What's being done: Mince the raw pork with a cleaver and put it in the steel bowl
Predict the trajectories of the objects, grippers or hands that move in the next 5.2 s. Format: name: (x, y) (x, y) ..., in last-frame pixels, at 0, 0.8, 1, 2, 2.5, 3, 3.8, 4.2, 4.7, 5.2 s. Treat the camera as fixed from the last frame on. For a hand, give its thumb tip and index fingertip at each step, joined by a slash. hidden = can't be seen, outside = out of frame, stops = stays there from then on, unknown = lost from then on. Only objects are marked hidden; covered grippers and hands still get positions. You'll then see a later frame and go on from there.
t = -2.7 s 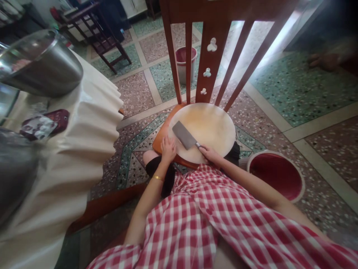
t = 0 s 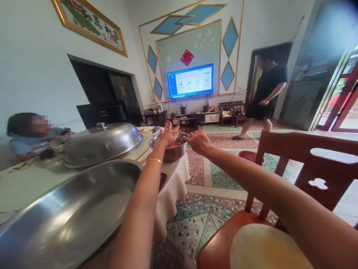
steel cleaver with dark handle: (179, 135) (184, 129) (184, 129) (196, 124) (189, 127) (182, 125) (182, 128) (181, 128) (187, 123) (193, 128)
left hand: (178, 132)/(178, 126) (168, 140)/(164, 137) unknown
right hand: (189, 140)/(185, 139) (209, 136)/(204, 130) (207, 136)/(202, 131) (214, 132)/(211, 129) (205, 137)/(205, 142) (195, 134)/(193, 138) (199, 140)/(198, 143) (199, 140)/(198, 143) (202, 136)/(201, 140) (213, 144)/(209, 145)

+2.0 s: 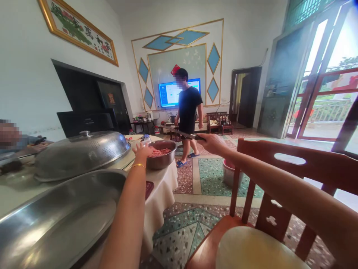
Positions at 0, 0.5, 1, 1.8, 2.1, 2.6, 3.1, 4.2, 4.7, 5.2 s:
steel cleaver with dark handle: (182, 134) (176, 136) (169, 134) (170, 137) (168, 137) (174, 132) (179, 137) (161, 138) (166, 140) (165, 139)
left hand: (153, 148)/(148, 143) (158, 143)/(154, 136) (162, 142)/(160, 138) (157, 133)/(159, 134) (155, 134)/(158, 135) (168, 139)/(171, 139) (155, 135)/(161, 135) unknown
right hand: (198, 140)/(195, 138) (190, 145)/(190, 149) (181, 143)/(180, 146) (185, 148)/(184, 151) (185, 148)/(184, 151) (187, 145)/(186, 148) (197, 152)/(193, 153) (178, 149)/(175, 150) (179, 149)/(177, 151) (180, 148)/(180, 153)

